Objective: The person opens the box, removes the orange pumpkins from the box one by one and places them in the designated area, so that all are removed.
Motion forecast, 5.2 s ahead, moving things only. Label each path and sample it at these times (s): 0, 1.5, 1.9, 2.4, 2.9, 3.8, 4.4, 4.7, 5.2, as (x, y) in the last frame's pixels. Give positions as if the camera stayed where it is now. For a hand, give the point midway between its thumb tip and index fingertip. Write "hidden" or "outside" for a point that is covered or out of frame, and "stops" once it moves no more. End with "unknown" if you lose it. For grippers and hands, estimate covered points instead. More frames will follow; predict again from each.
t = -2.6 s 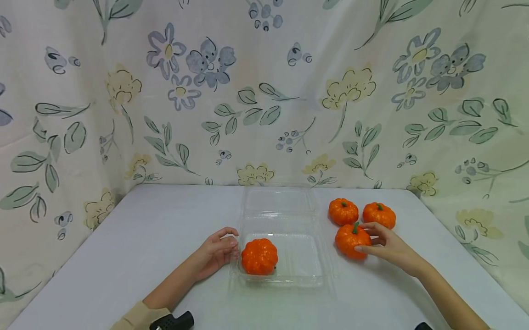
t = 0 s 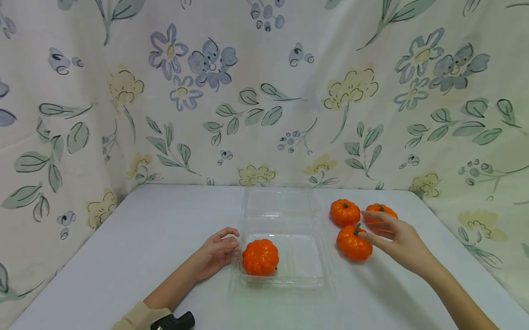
right hand: (363, 226) (313, 222) (303, 224) (289, 227) (273, 239) (261, 256) (261, 258) (261, 255) (266, 248)

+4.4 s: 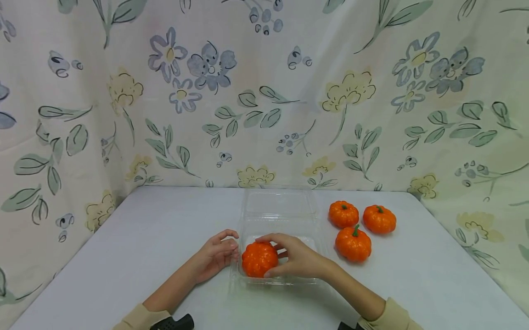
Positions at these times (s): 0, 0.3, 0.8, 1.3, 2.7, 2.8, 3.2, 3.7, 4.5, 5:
small orange pumpkin: (260, 259) (261, 257) (265, 251) (269, 247) (277, 237) (277, 237) (280, 236) (285, 237) (293, 239) (296, 240)
right hand: (260, 259) (260, 257) (265, 249) (269, 245) (279, 233) (279, 234) (280, 234) (285, 239) (296, 243) (300, 243)

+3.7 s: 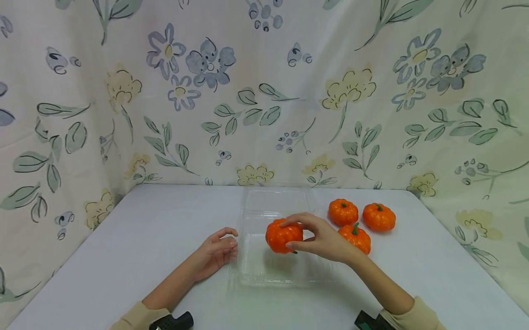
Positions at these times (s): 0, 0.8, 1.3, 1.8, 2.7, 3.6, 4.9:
small orange pumpkin: (284, 236) (293, 238) (295, 238) (300, 239) (308, 243) (317, 241) (331, 243)
right hand: (285, 237) (295, 241) (299, 241) (303, 239) (311, 238) (321, 234) (338, 235)

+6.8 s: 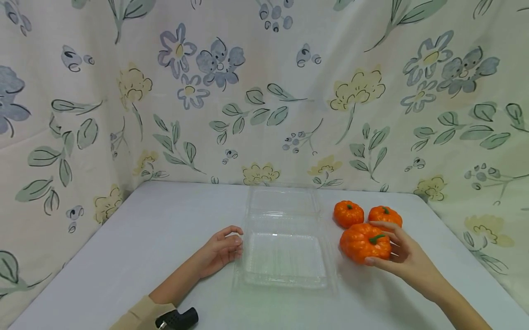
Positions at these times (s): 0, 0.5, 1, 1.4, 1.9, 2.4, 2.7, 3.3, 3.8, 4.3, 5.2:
small orange pumpkin: (369, 245) (378, 243) (383, 243) (390, 241) (395, 240) (400, 240) (401, 242) (401, 245) (401, 248) (400, 250) (399, 252)
right hand: (370, 241) (381, 241) (386, 240) (393, 238) (400, 236) (405, 235) (405, 237) (406, 240) (405, 243) stops

